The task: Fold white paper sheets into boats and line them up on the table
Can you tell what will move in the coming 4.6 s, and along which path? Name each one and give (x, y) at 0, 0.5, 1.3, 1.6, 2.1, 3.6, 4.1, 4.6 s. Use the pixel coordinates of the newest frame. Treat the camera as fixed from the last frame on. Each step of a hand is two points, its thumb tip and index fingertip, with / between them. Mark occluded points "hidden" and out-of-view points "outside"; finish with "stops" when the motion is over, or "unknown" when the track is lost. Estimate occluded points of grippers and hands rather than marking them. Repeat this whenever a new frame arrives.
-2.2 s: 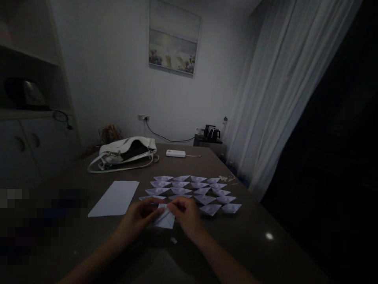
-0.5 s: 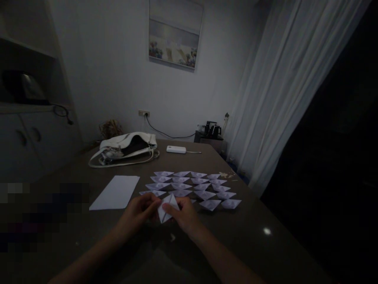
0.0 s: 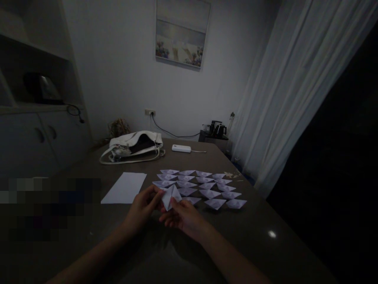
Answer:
left hand: (167, 192)/(164, 198) (167, 193)/(164, 198) (171, 196)/(167, 205) (171, 194)/(166, 202) (167, 191)/(163, 205) (167, 194)/(164, 197) (167, 191)/(166, 190) (169, 198)/(170, 194)
right hand: (170, 194)/(163, 212) (168, 199)/(164, 211) (163, 206)/(165, 218) (171, 196)/(173, 207) (176, 195)/(176, 204) (177, 193)/(176, 197) (178, 191)/(181, 196) (178, 194)/(181, 198)

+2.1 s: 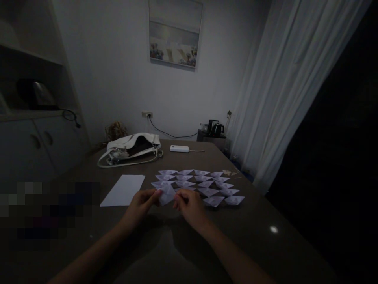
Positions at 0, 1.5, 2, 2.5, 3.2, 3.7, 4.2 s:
left hand: (165, 190)/(162, 204) (165, 193)/(162, 197) (165, 190)/(165, 189) (168, 197)/(169, 193) (171, 199)/(173, 194) (171, 199)/(174, 196) (170, 198)/(171, 195)
right hand: (174, 195)/(175, 203) (175, 192)/(175, 196) (176, 190)/(180, 195) (176, 193)/(180, 197) (171, 197)/(174, 198) (170, 197)/(173, 199) (177, 188)/(175, 195)

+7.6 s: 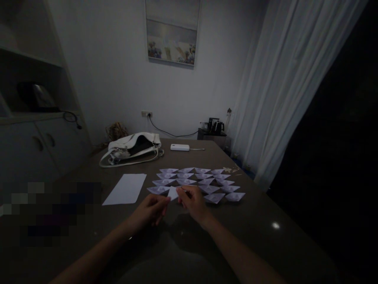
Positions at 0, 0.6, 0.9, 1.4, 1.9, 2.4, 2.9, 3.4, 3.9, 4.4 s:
left hand: (172, 197)/(164, 215) (174, 199)/(169, 222) (173, 196)/(167, 218) (173, 196)/(163, 216) (171, 197)/(170, 192) (172, 201)/(174, 192) stops
right hand: (176, 186)/(180, 202) (171, 193)/(175, 209) (177, 188)/(177, 205) (181, 184)/(180, 202) (177, 186)/(179, 204) (171, 195)/(173, 202) stops

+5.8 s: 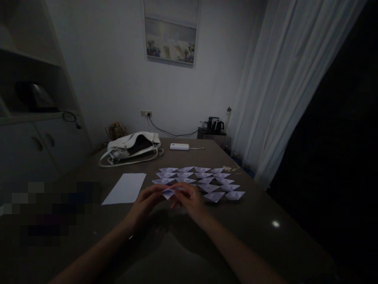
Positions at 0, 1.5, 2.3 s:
folded white paper boat: (168, 194) (168, 194) (169, 202)
left hand: (165, 192)/(170, 189) (173, 198)/(167, 202) (172, 199)/(167, 205)
right hand: (173, 190)/(169, 189) (164, 202)/(168, 211) (166, 202)/(170, 216)

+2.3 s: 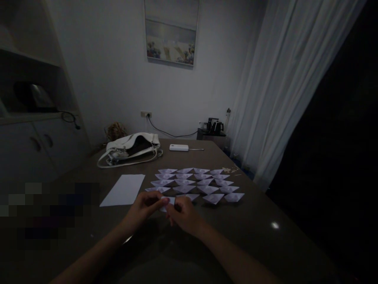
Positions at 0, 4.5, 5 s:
folded white paper boat: (168, 204) (160, 193) (160, 191)
left hand: (171, 201)/(166, 207) (161, 187)/(158, 196) (161, 189)/(162, 184)

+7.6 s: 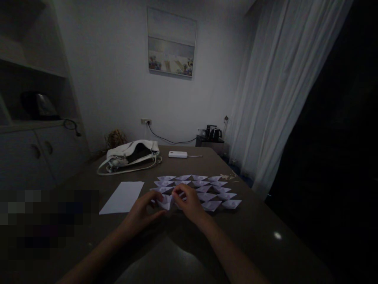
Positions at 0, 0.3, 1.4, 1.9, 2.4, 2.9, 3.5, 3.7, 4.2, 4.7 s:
left hand: (165, 210)/(164, 200) (164, 207)/(159, 202) (167, 207)/(164, 206) (166, 203)/(163, 202) (167, 208)/(166, 208) (168, 209)/(163, 214) (168, 203)/(165, 212) (169, 205)/(164, 217) (167, 204)/(161, 217) (170, 214)/(165, 224)
right hand: (173, 194)/(173, 195) (175, 189)/(176, 192) (166, 206)/(168, 205) (166, 203)/(167, 195) (164, 208)/(169, 211) (165, 209)/(168, 210) (162, 203)/(167, 212) (163, 203)/(168, 212) (165, 198)/(170, 213) (163, 202)/(170, 219)

